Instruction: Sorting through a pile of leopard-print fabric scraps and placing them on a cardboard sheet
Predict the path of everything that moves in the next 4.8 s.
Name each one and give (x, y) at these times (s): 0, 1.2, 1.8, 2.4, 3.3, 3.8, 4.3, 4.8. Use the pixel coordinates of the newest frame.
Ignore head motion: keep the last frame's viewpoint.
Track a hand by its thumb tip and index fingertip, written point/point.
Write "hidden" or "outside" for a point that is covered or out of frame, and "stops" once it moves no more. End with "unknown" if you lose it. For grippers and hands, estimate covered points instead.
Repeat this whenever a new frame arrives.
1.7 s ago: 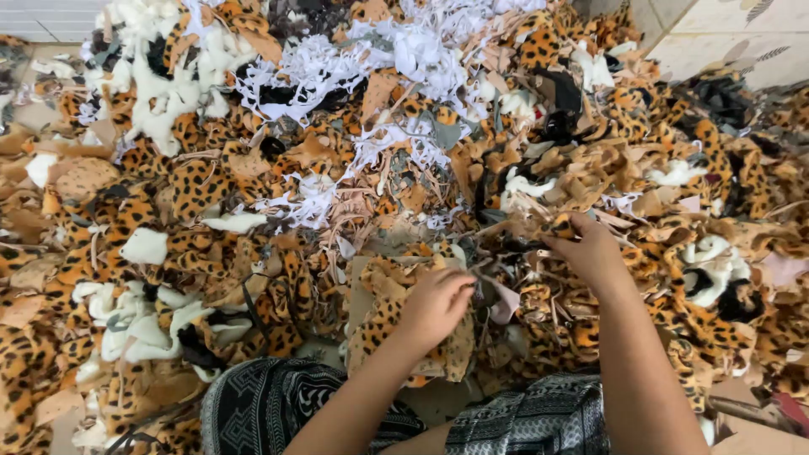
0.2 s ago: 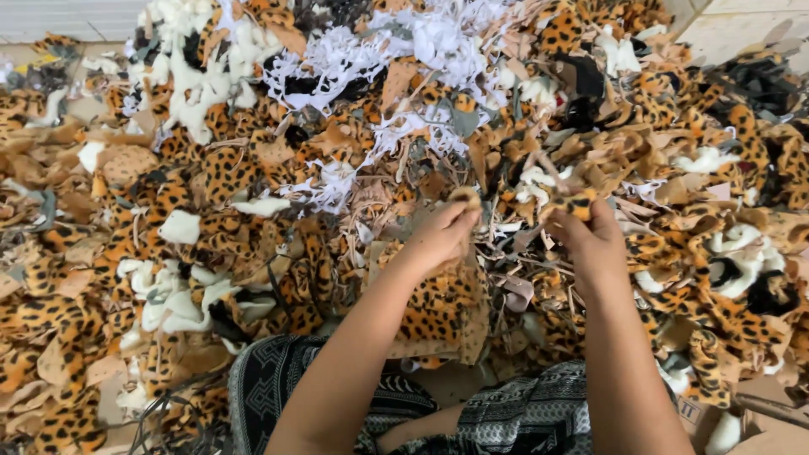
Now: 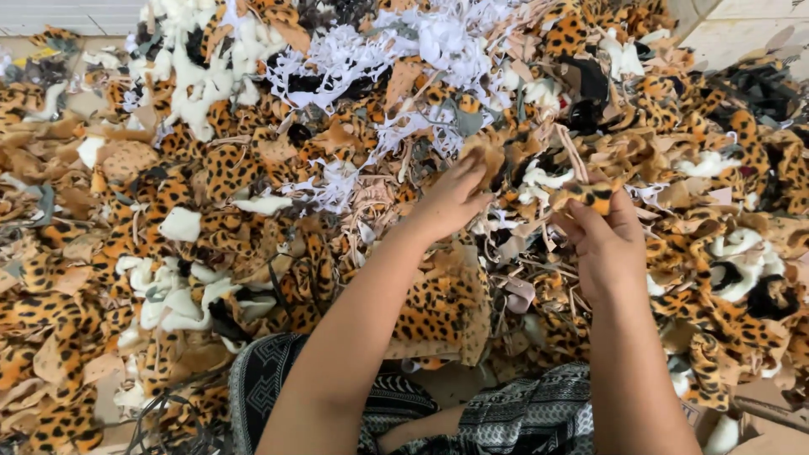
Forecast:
small leopard-print scrap: (587, 196) (403, 271) (403, 265) (399, 267) hidden hidden hidden hidden
flat pink fabric piece: (520, 296) (520, 296) (520, 296) (520, 296) (520, 296) (526, 274) (536, 243) (488, 292)
left hand: (497, 197)/(486, 167) (399, 282)/(398, 281) (382, 273)/(389, 273) (393, 285)/(396, 286) (429, 304)/(424, 271) (430, 297)/(424, 264) (498, 278)/(493, 257) (469, 318)/(468, 308)
right hand: (575, 203)/(586, 178) (411, 282)/(401, 265) (413, 270)/(411, 264) (413, 281)/(407, 276) (437, 295)/(443, 263) (506, 280)/(523, 275) (536, 256)/(548, 255) (486, 289)/(493, 271)

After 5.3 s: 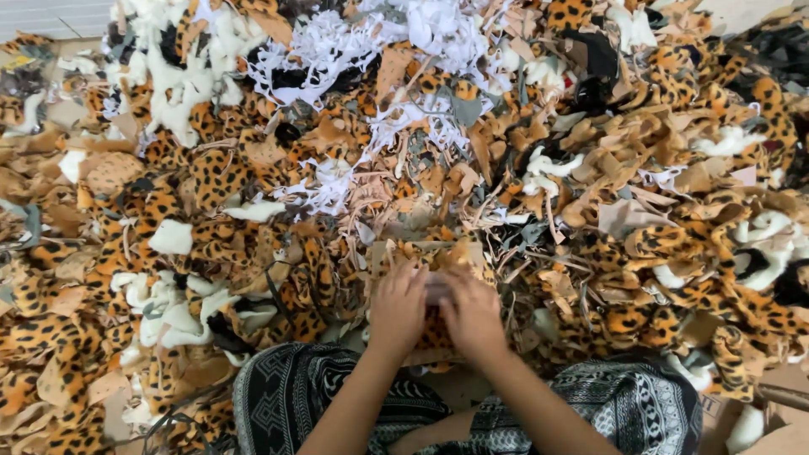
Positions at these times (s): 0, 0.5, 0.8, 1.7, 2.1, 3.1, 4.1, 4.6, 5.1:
flat pink fabric piece: (436, 291) (419, 278) (417, 283) (417, 283) (417, 283) (417, 283) (417, 283) hidden hidden
small dark scrap with tan string: hidden hidden hidden (559, 215) (436, 295) hidden hidden hidden hidden
bunch of grey-green and tan strips: hidden hidden hidden hidden hidden (517, 234) (519, 292) (424, 309) (433, 292)
left hand: (425, 289)/(427, 265) (426, 303)/(418, 270) (444, 284)/(433, 253) (470, 240)/(477, 232) (411, 290)/(418, 272) (464, 306)/(452, 264) (510, 281)/(500, 231) (389, 293)/(392, 265) (449, 313)/(445, 283)
right hand: (439, 302)/(441, 275) (417, 316)/(431, 278) (492, 253)/(502, 233) (573, 232)/(570, 225) (462, 312)/(460, 291) (508, 260)/(509, 245) (573, 253)/(560, 236) (466, 297)/(458, 279) (514, 267)/(490, 255)

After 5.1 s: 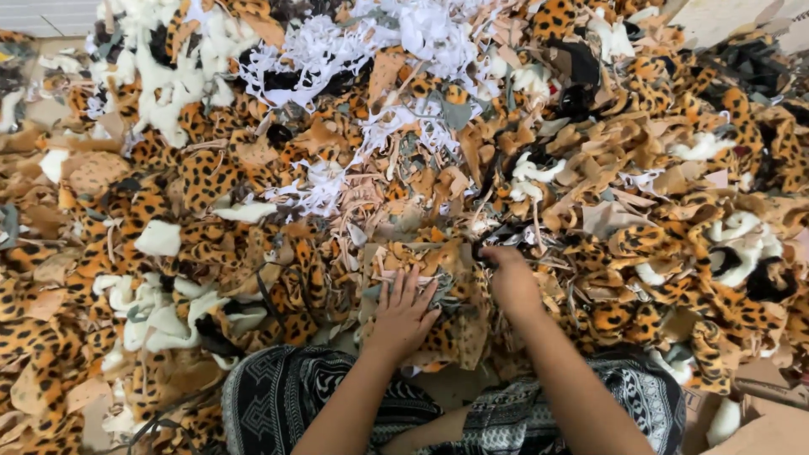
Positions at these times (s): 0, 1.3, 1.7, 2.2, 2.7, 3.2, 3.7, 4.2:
bunch of grey-green and tan strips: (427, 288) (411, 381) (411, 381) (411, 381) (411, 381) hidden hidden hidden
black fabric strip: (487, 252) (539, 248) (436, 264) (417, 280) (410, 278) (418, 276) (409, 268) (401, 288)
dark furry strip with tan string: hidden hidden hidden hidden hidden (500, 254) (490, 243) (494, 237)
left hand: (441, 312)/(436, 283) (533, 282)/(515, 205) (401, 275)/(396, 258) (385, 296)/(382, 267) (377, 290)/(363, 269) (413, 299)/(409, 267) (447, 299)/(440, 262) (441, 305)/(434, 267)
right hand: (504, 266)/(480, 255) (567, 255)/(555, 223) (479, 258)/(478, 246) (448, 288)/(459, 269) (457, 285)/(456, 273) (409, 306)/(424, 272) (508, 257)/(498, 233) (509, 247)/(508, 234)

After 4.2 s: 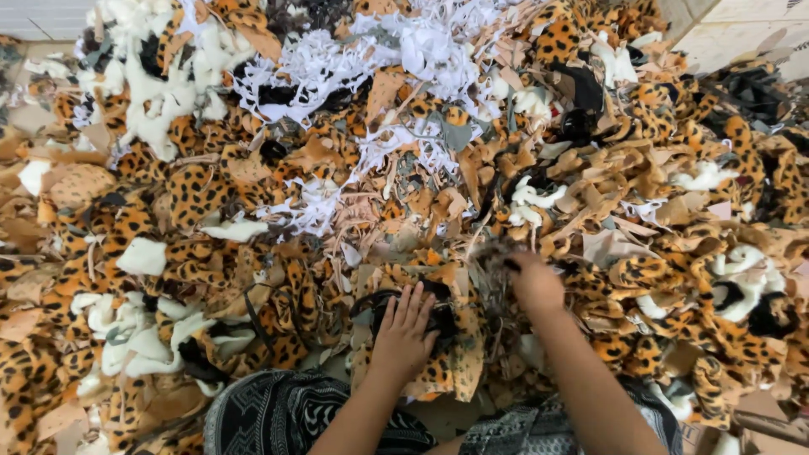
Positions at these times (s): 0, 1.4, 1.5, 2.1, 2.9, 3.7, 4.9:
dark furry strip with tan string: (494, 263) (470, 331) (452, 332) (445, 313) (422, 360) stops
jagged leopard-print scrap: hidden hidden hidden hidden (450, 400) (416, 343) (405, 415)
left hand: (439, 333)/(433, 294) (424, 314)/(428, 291) (416, 313)/(422, 290) (432, 337)/(417, 323) (429, 308)/(429, 310) (377, 314)/(380, 318) (439, 327)/(440, 298)
right hand: (510, 274)/(508, 259) (507, 315)/(507, 294) (489, 307)/(489, 290) (474, 296)/(475, 284) (462, 328)/(443, 289) (450, 296)/(446, 281) (491, 318)/(470, 297)

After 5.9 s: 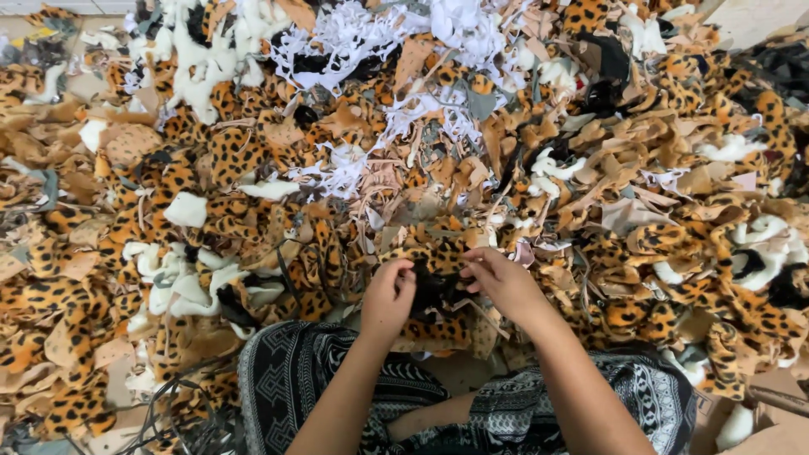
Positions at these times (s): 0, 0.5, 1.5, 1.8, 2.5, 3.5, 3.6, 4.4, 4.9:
orange leopard-print patch: hidden hidden (534, 207) (544, 207) (436, 294) (447, 313) (450, 312) (463, 322) (463, 322)
left hand: (414, 273)/(415, 266) (407, 293)/(419, 265) (456, 288)/(452, 256) (420, 254)/(430, 241) (402, 294)/(399, 283) (441, 320)/(442, 310) (441, 320)/(440, 310) (480, 273)/(481, 269) (504, 269)/(510, 245)
right hand: (474, 268)/(465, 259) (435, 307)/(450, 268) (542, 208)/(547, 207) (572, 201)/(565, 202) (461, 303)/(465, 297) (460, 320)/(456, 308) (473, 312)/(466, 301) (573, 244)/(574, 240) (530, 251)/(534, 251)

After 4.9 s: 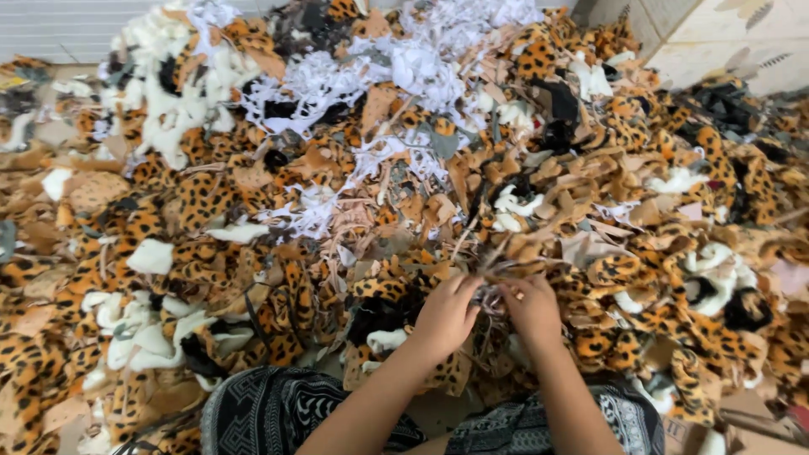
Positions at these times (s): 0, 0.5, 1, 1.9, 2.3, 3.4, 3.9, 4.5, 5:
crumpled pale pink scrap: (488, 298) (505, 275) hidden hidden hidden hidden hidden hidden hidden
tangle of grey and beige strips: hidden hidden (518, 232) (524, 205) (500, 249) (386, 353) (392, 350) (400, 348) (399, 348)
left hand: (476, 307)/(481, 282) (502, 264)/(514, 257) (493, 175)/(459, 177) (439, 253)/(445, 247) (418, 272)/(426, 258) (369, 362)/(371, 342) (379, 362)/(379, 348) (379, 358)/(387, 360) (386, 367)/(387, 362)
right hand: (502, 286)/(507, 285) (542, 285)/(550, 247) (544, 245)/(538, 237) (550, 217)/(546, 195) (524, 254)/(513, 234) (402, 344)/(397, 337) (411, 364)/(414, 351) (420, 363)/(407, 328) (424, 364)/(423, 359)

